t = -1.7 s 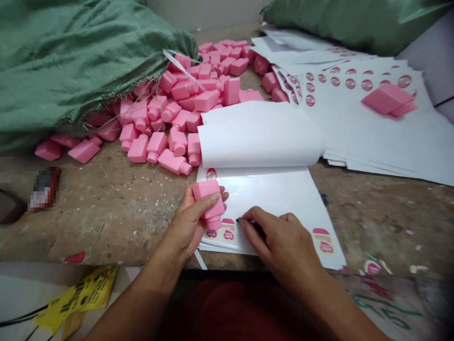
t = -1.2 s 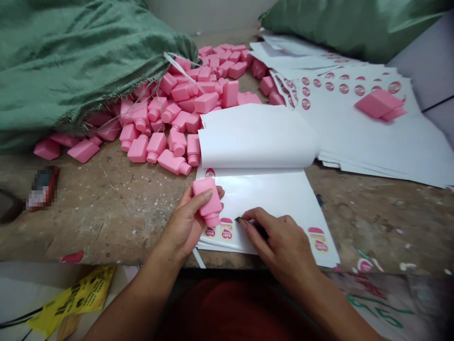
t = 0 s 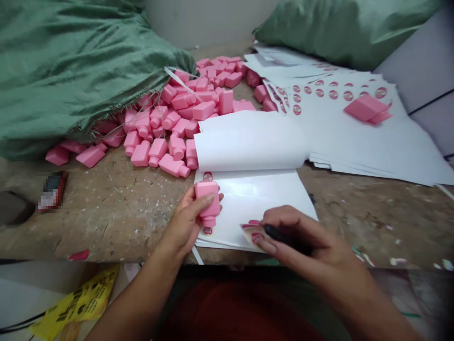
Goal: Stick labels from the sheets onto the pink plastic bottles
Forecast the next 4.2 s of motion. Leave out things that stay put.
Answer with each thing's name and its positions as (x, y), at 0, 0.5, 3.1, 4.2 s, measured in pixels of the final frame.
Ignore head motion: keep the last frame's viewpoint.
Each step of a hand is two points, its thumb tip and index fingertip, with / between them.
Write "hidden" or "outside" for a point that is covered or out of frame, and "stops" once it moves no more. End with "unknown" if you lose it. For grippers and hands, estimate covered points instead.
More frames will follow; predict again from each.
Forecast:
black craft knife: (285, 238) (278, 223) (263, 222) (230, 197)
pink plastic bottle: (207, 202) (239, 229) hidden hidden
pink plastic bottle: (141, 153) (141, 153) (139, 150) (197, 207)
left hand: (215, 194)/(211, 184) (219, 197)/(234, 195) (146, 154)/(143, 149) (195, 220)/(210, 195)
right hand: (256, 237)/(259, 231) (257, 219)/(265, 209) (242, 220)/(250, 223) (222, 192)/(222, 195)

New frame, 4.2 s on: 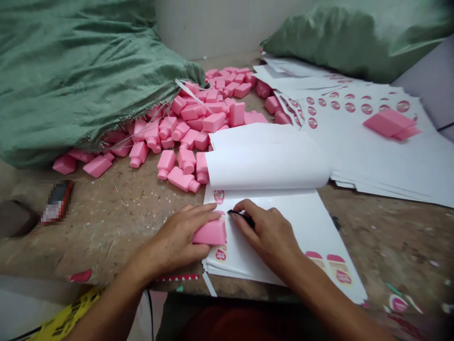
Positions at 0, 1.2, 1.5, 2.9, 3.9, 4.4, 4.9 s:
black craft knife: (245, 218) (258, 292) (292, 245) (285, 252) stops
pink plastic bottle: (211, 231) (199, 200) (235, 244) (259, 269) outside hidden hidden
pink and cream label: hidden (221, 288) (260, 253) (257, 255) hidden hidden hidden
left hand: (207, 244)/(223, 215) (217, 199)/(212, 190) (242, 232)/(233, 213) (260, 252)/(248, 225) outside/(163, 315) (143, 282)/(157, 272) (181, 185)/(189, 174)
right hand: (236, 212)/(235, 214) (236, 292)/(222, 279) (263, 241)/(270, 233) (265, 243)/(264, 229) (259, 244)/(261, 241) unknown

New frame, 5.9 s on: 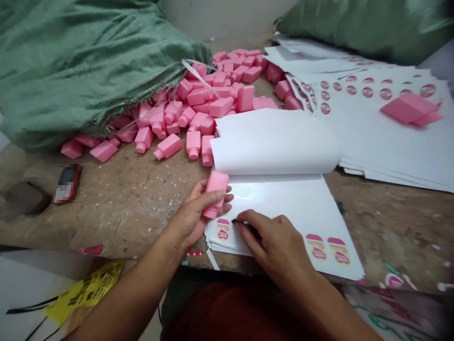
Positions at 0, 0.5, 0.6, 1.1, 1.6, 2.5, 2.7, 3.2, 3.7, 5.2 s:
black craft knife: (250, 229) (253, 228) (253, 229) (249, 228) (259, 301) (316, 244) (312, 243) (306, 240) (326, 236) (307, 232)
pink plastic bottle: (216, 193) (213, 192) (214, 192) (215, 194) (208, 190) (262, 240) (261, 240) (260, 240) (263, 248) hidden
pink and cream label: (223, 230) (223, 230) (223, 230) (223, 230) (220, 292) (277, 246) (275, 244) (273, 243) (268, 246) hidden
left hand: (226, 191)/(220, 182) (219, 188)/(222, 182) (216, 186)/(220, 180) (218, 189)/(220, 182) (212, 186)/(216, 183) (247, 211)/(272, 211) (248, 211)/(275, 211) (270, 228)/(270, 217) (295, 269)/(271, 228) (174, 151)/(170, 138)
right hand: (243, 221)/(238, 225) (241, 223)/(238, 224) (244, 222)/(240, 223) (240, 221)/(238, 225) (236, 306)/(218, 280) (287, 236)/(294, 224) (285, 235)/(292, 222) (283, 232)/(286, 220) (293, 229)/(294, 220) (278, 232)/(276, 231)

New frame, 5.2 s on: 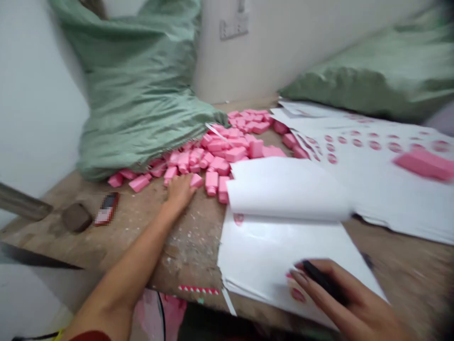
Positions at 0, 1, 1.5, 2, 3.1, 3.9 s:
black craft knife: (323, 281) (335, 297) (340, 298) (423, 339) (350, 291) (360, 289)
pink plastic bottle: (195, 181) (283, 254) (275, 249) (287, 260) (305, 293) (304, 296)
pink and cream label: (296, 289) (296, 289) (296, 289) (361, 316) (309, 290) (299, 289)
left hand: (197, 187)/(194, 176) (289, 250)/(284, 240) (279, 245)/(277, 236) (296, 259)/(286, 241) (275, 251)/(294, 254) (314, 288)/(292, 262)
right hand: (293, 276)/(293, 277) (323, 285)/(316, 290) (322, 285)/(310, 280) (366, 313)/(368, 316) (321, 280)/(329, 274) (328, 273)/(323, 269)

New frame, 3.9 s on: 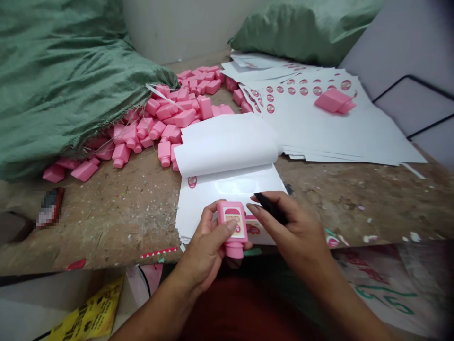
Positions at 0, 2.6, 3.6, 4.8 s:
black craft knife: (270, 208) (291, 227) (278, 223) (278, 217)
pink plastic bottle: (165, 152) hidden (230, 203) (242, 225)
right hand: (251, 204)/(249, 202) (275, 221)/(267, 218) (267, 218)/(266, 221) (257, 214)/(266, 208)

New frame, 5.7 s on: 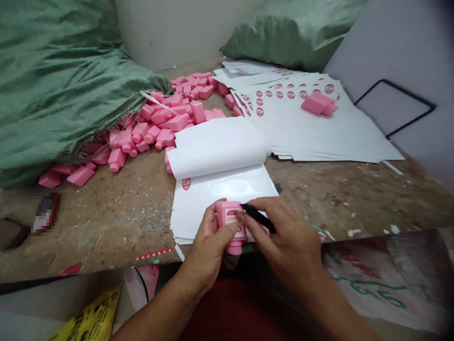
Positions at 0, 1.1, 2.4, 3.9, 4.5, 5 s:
black craft knife: (258, 218) hidden (295, 215) (294, 223) (340, 221) (275, 214)
pink plastic bottle: (169, 160) (169, 160) (145, 178) (242, 199) (241, 204) (241, 221)
pink and cream label: (261, 223) (261, 223) (261, 223) (261, 223) (295, 222) (248, 222)
left hand: (241, 221)/(231, 201) (144, 294)/(155, 266) (153, 178)/(144, 165) (241, 187)/(244, 185) (245, 189)/(242, 187) (221, 193)/(236, 193)

